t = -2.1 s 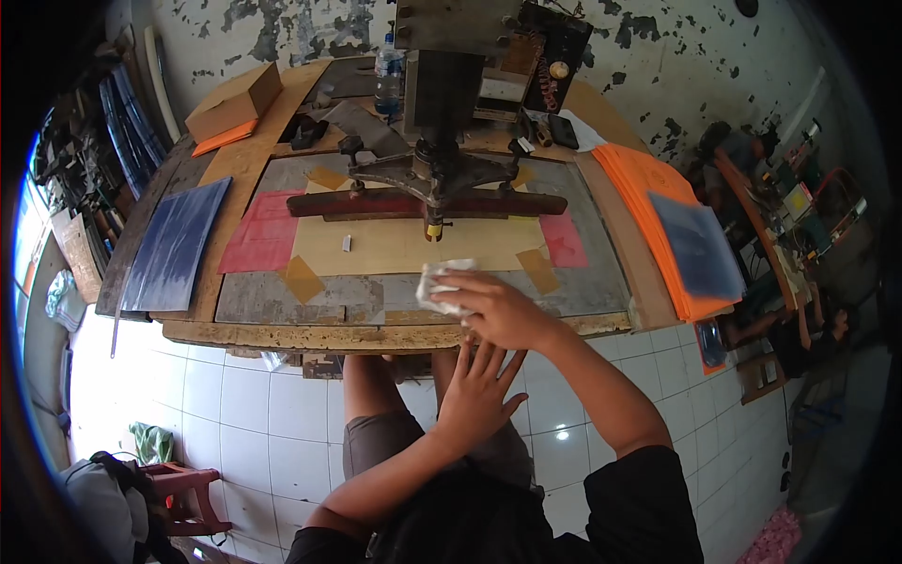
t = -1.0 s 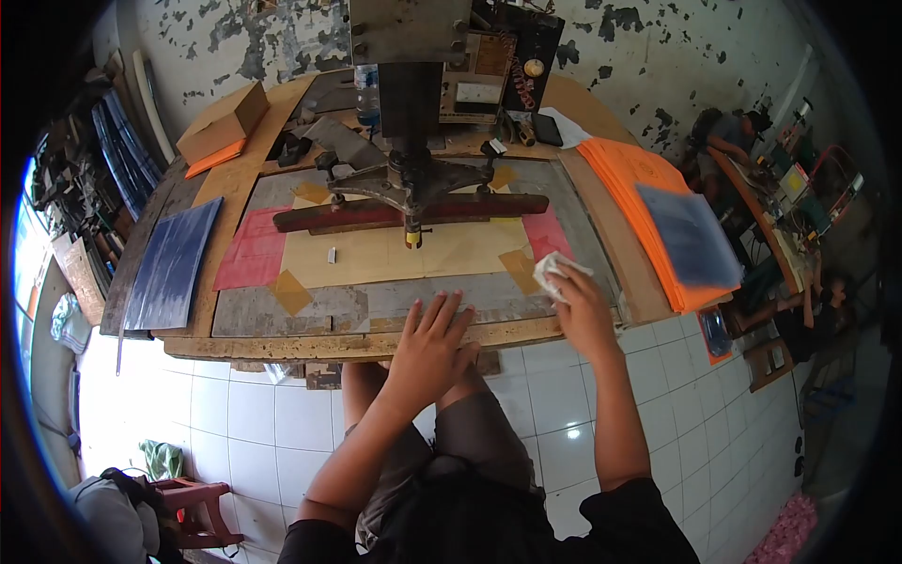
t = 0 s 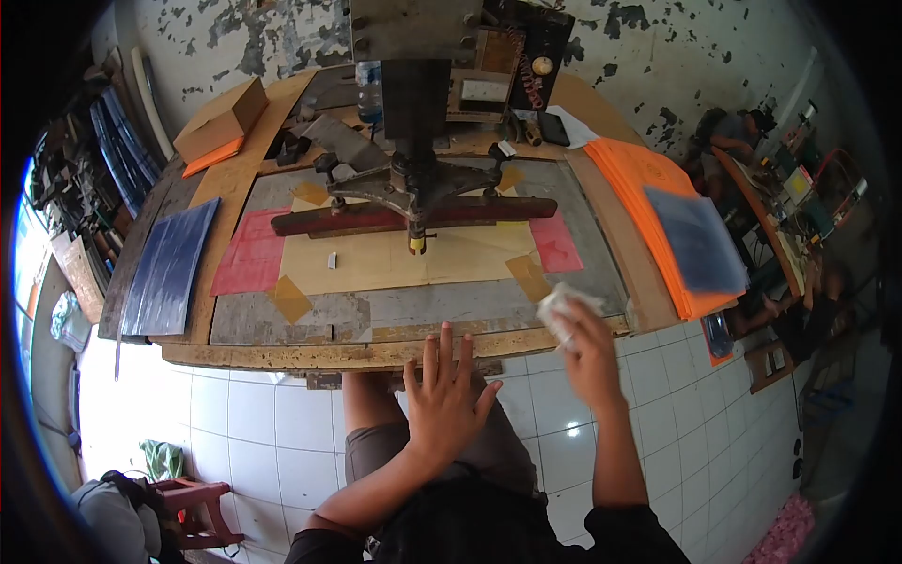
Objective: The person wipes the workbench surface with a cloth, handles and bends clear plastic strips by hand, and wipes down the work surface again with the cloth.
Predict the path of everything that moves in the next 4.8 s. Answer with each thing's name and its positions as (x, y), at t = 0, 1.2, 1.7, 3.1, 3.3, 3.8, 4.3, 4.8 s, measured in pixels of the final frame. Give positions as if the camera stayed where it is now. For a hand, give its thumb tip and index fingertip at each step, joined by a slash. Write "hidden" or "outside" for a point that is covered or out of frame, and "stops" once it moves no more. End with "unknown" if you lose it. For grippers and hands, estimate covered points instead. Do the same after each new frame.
white cloth: (565, 310) (530, 309) (577, 304) (556, 295) (587, 267) (537, 239) (471, 270) (608, 252)
left hand: (494, 382)/(465, 337) (442, 345)/(435, 309) (445, 342)/(436, 305) (446, 343)/(433, 296) (451, 350)/(435, 304) (450, 361)/(437, 313) stops
right hand: (566, 345)/(560, 312) (532, 346)/(525, 314) (571, 326)/(576, 300) (559, 319)/(554, 291) (590, 287)/(583, 257) (546, 258)/(539, 231) (490, 292)/(469, 266) (583, 285)/(594, 249)

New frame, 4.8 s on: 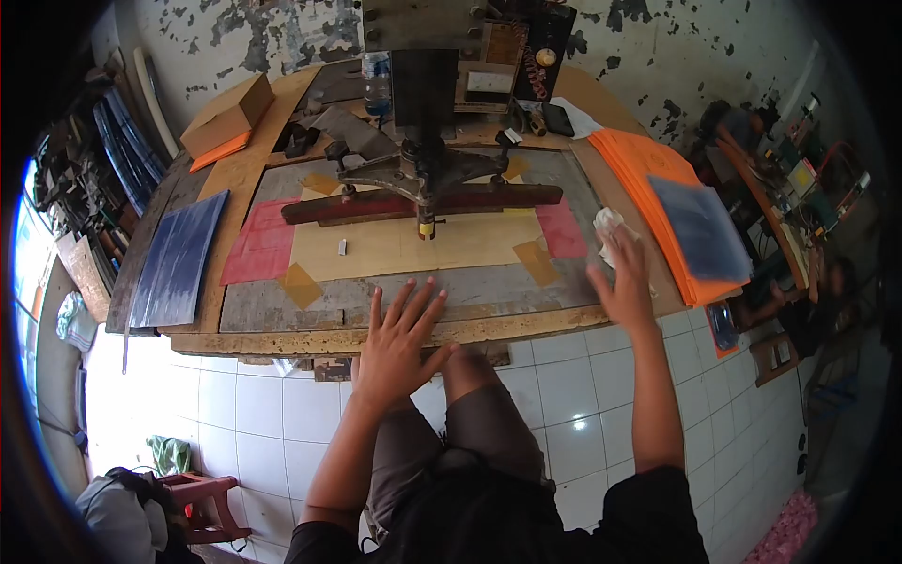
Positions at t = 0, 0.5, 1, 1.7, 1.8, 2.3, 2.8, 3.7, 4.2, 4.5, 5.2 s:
white cloth: (613, 234) (626, 246) (626, 246) (611, 233) (611, 229) (533, 244) (442, 266) (595, 272) (535, 281) (524, 247) (554, 263)
left hand: (455, 347)/(443, 292) (428, 377)/(440, 358) (385, 314)/(386, 308) (425, 342)/(417, 306) (428, 340)/(418, 300) (462, 339)/(445, 297) (464, 338)/(447, 298) (464, 336)/(446, 295) (458, 319)/(443, 278) (441, 293)/(435, 257) (431, 285)/(435, 254)
right hand: (590, 270)/(600, 234) (577, 357)/(574, 347) (604, 269)/(620, 234) (610, 241)/(615, 213) (609, 246)/(608, 222) (538, 276)/(527, 250) (458, 290)/(442, 267) (592, 299)/(591, 268) (534, 308)/(534, 280) (523, 271)/(522, 244) (546, 291)/(544, 262)

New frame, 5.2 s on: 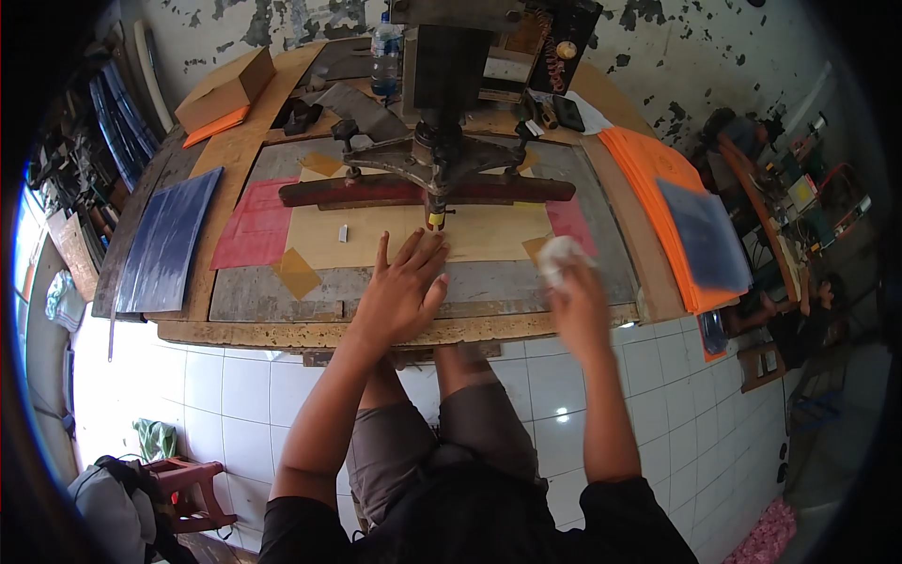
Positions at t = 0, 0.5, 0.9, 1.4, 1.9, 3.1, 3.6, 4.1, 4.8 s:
white cloth: (562, 261) (617, 276) (572, 268) (522, 322) (449, 339) (661, 235) stops
left hand: (438, 279)/(443, 246) (456, 288)/(444, 245) (454, 305)/(462, 276) (450, 296)/(454, 270) (452, 298)/(457, 268) (457, 375)/(451, 340) (466, 349)/(463, 308) (452, 354)/(440, 315) (453, 361)/(442, 327)
right hand: (554, 290)/(555, 260) (613, 292)/(615, 273) (564, 297)/(568, 270) (522, 346)/(516, 325) (455, 371)/(440, 342) (606, 235)/(608, 223) (576, 144)/(585, 133) (564, 128)/(581, 119) (579, 142)/(590, 135)

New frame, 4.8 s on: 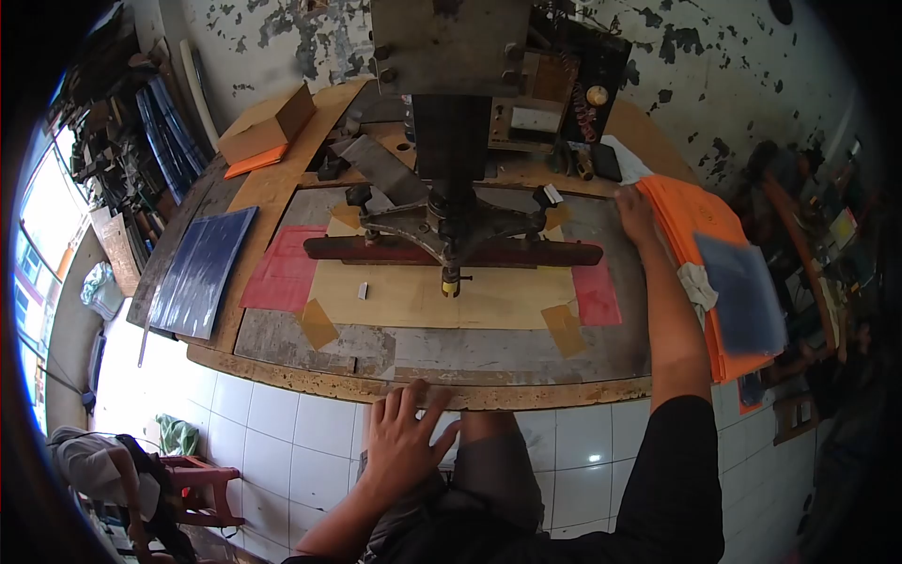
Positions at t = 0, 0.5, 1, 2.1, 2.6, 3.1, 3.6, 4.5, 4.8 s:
clear plastic sheet: (471, 338) (482, 341) (484, 338) (437, 339) (435, 340) (435, 343) stops
left hand: (455, 427)/(447, 393) (437, 384)/(428, 344) (428, 383)/(417, 346) (372, 322)/(374, 294) stops
right hand: (614, 194)/(626, 185) (575, 338)/(578, 328) (566, 346)/(566, 324) (542, 316)/(537, 282) (542, 324)/(537, 296) stops

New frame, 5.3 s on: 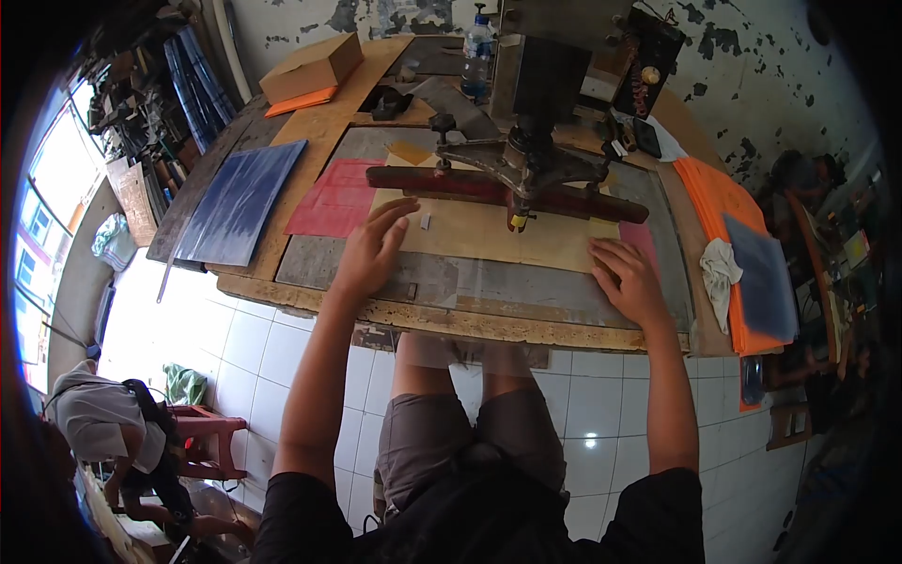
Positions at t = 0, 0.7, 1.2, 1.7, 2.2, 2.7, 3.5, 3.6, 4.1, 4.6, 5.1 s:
clear plastic sheet: (488, 295) (499, 313) (499, 312) (499, 314) (500, 313) (500, 313) (498, 314) (498, 313) (498, 314) (500, 314) (485, 331)
left hand: (406, 221)/(412, 205) (395, 334)/(366, 308) (393, 330)/(366, 310) (394, 329)/(365, 309) (394, 329)/(365, 309) (394, 329)/(366, 309) (396, 328)/(364, 308) (397, 328)/(364, 308) (396, 328)/(364, 308) (394, 330)/(364, 307) (365, 273)/(367, 256)
right hand: (596, 272)/(596, 249) (636, 302)/(637, 309) (638, 302)/(638, 309) (640, 301)/(639, 310) (640, 301)/(638, 309) (640, 301)/(638, 309) (638, 302)/(638, 311) (638, 302)/(638, 311) (638, 302)/(639, 311) (636, 303)/(639, 311) (617, 294)/(621, 280)

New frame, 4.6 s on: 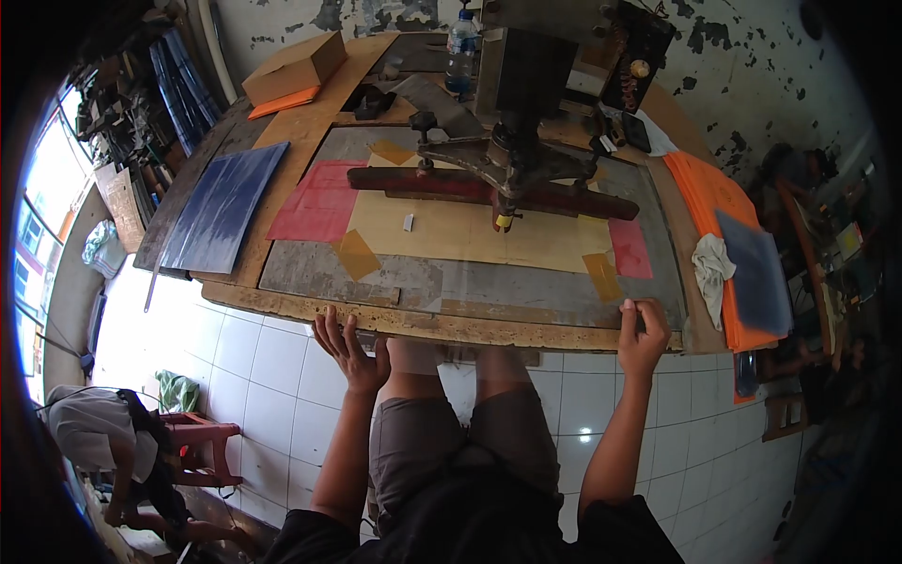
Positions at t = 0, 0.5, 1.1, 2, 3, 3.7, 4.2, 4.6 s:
clear plastic sheet: (486, 317) (472, 336) (482, 273) (485, 280) stops
left hand: (380, 335)/(348, 313) (346, 279)/(349, 261) (414, 199)/(418, 175) (415, 199)/(419, 186) (417, 205)/(423, 188) (416, 212)/(425, 197) (437, 235)/(452, 213) (444, 234)/(452, 217)
right hand: (627, 303)/(630, 311) (607, 294)/(611, 279) (576, 209)/(578, 197) (572, 217)/(575, 205) (574, 222)/(573, 205) (574, 226)/(576, 218) (553, 237)/(546, 222) (557, 234)/(551, 222)

